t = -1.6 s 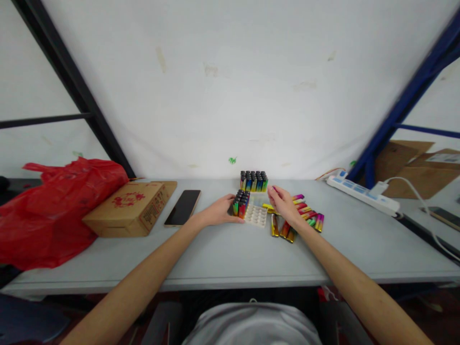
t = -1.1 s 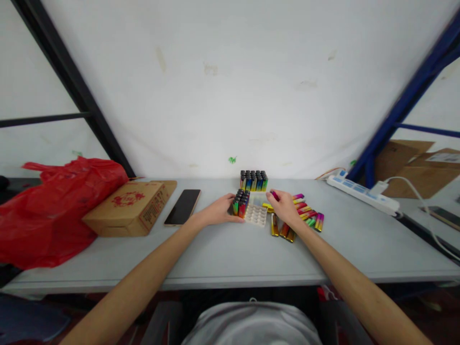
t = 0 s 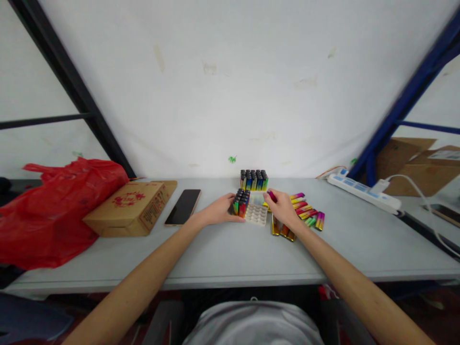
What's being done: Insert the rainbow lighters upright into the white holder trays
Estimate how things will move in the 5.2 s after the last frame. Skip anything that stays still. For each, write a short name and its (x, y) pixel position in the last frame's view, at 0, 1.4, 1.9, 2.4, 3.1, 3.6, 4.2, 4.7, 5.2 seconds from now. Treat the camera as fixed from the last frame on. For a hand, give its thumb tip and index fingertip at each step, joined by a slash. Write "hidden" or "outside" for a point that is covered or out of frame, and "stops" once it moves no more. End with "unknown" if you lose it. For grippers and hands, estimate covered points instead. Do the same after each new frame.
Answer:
purple-yellow lighter: (272, 196) (253, 198) (253, 198) (253, 198) (253, 198) (253, 198) (253, 198) (253, 198) hidden
green-yellow lighter: (266, 205) (266, 205) (270, 206) (270, 194) (272, 189) (269, 200) (268, 195) (256, 201) (253, 201)
right hand: (264, 193)/(270, 203) (262, 196)/(258, 196) (278, 206)/(276, 205) (276, 198)/(275, 197) (266, 186)/(266, 192) (259, 197)/(270, 209) (260, 193)/(261, 197) (257, 197)/(260, 204) (253, 201)/(258, 205)

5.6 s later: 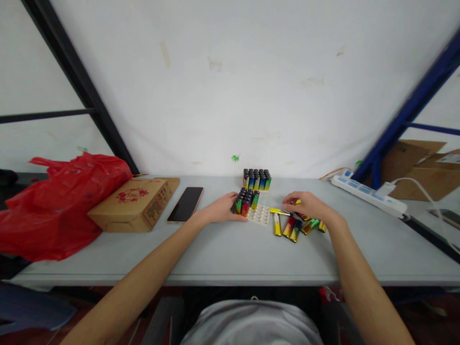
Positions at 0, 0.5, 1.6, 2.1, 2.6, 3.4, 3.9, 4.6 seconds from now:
gold lighter: (280, 212) (280, 192) (273, 199) (273, 201) (270, 200) (265, 198) (256, 203) (254, 204)
right hand: (284, 206)/(284, 206) (280, 194)/(281, 192) (269, 189)/(269, 198) (270, 192)/(275, 208) unknown

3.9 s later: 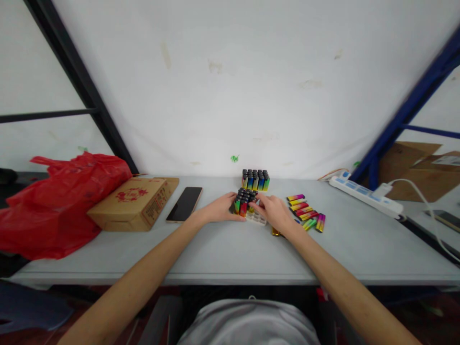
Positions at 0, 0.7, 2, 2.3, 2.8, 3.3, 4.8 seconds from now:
purple-yellow lighter: (295, 197) hidden (271, 191) (267, 199) (268, 203) (266, 201) (251, 208)
right hand: (250, 203)/(254, 205) (290, 187)/(298, 187) (265, 193)/(263, 191) (265, 188)/(263, 201) (265, 193)/(271, 209) (265, 188)/(264, 206) (268, 194)/(272, 206)

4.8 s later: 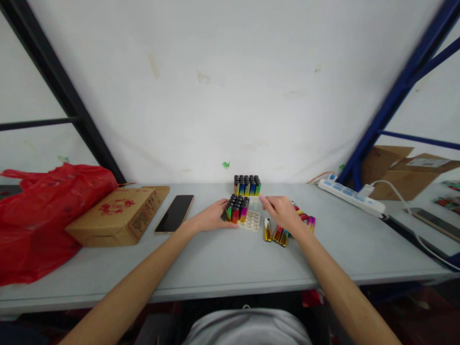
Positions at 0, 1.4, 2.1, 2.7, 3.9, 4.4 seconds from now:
purple-yellow lighter: (311, 224) (311, 224) (311, 224) (311, 224) (316, 228) (272, 187)
red-yellow lighter: (277, 234) (277, 234) (277, 234) (269, 216) stops
right hand: (259, 200)/(264, 211) (280, 214)/(277, 207) (282, 226)/(285, 210) (269, 215)/(271, 205) (313, 228)/(314, 219) (264, 185)/(266, 194)

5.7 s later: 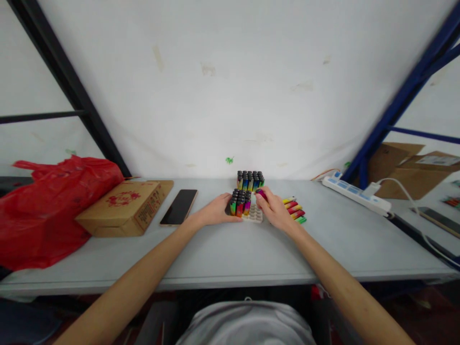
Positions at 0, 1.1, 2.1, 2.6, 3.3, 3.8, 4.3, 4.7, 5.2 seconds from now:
purple-yellow lighter: (262, 194) (246, 210) stops
gold lighter: (289, 199) (289, 199) (284, 197) (277, 186) (266, 194) (265, 191) (267, 197) (264, 195) (254, 203)
right hand: (257, 195)/(256, 198) (243, 214)/(252, 218) (276, 196)/(287, 196) (273, 186)/(276, 176) (260, 190)/(269, 203) (259, 190)/(264, 200) (259, 196)/(266, 205) (258, 193)/(261, 201) (253, 202)/(257, 207)

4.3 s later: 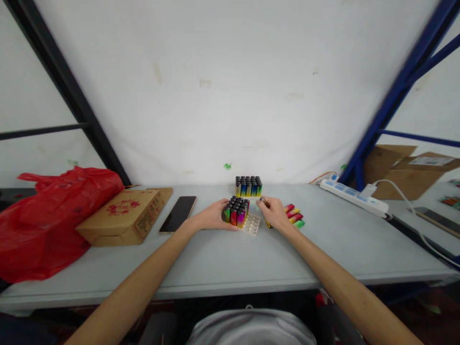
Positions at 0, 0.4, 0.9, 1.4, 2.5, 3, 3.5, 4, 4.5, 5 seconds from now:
gold lighter: (264, 202) (261, 200) (252, 208) stops
red-yellow lighter: hidden hidden hidden hidden (298, 200) (283, 201) (277, 192) (269, 200) stops
right hand: (257, 201)/(264, 210) (256, 198)/(259, 206) (252, 208)/(255, 213) (277, 192)/(272, 195) (292, 200)/(297, 202) (278, 202)/(283, 200) (273, 186)/(271, 189) (259, 197)/(269, 208) (258, 196)/(268, 207) (260, 196)/(265, 205)

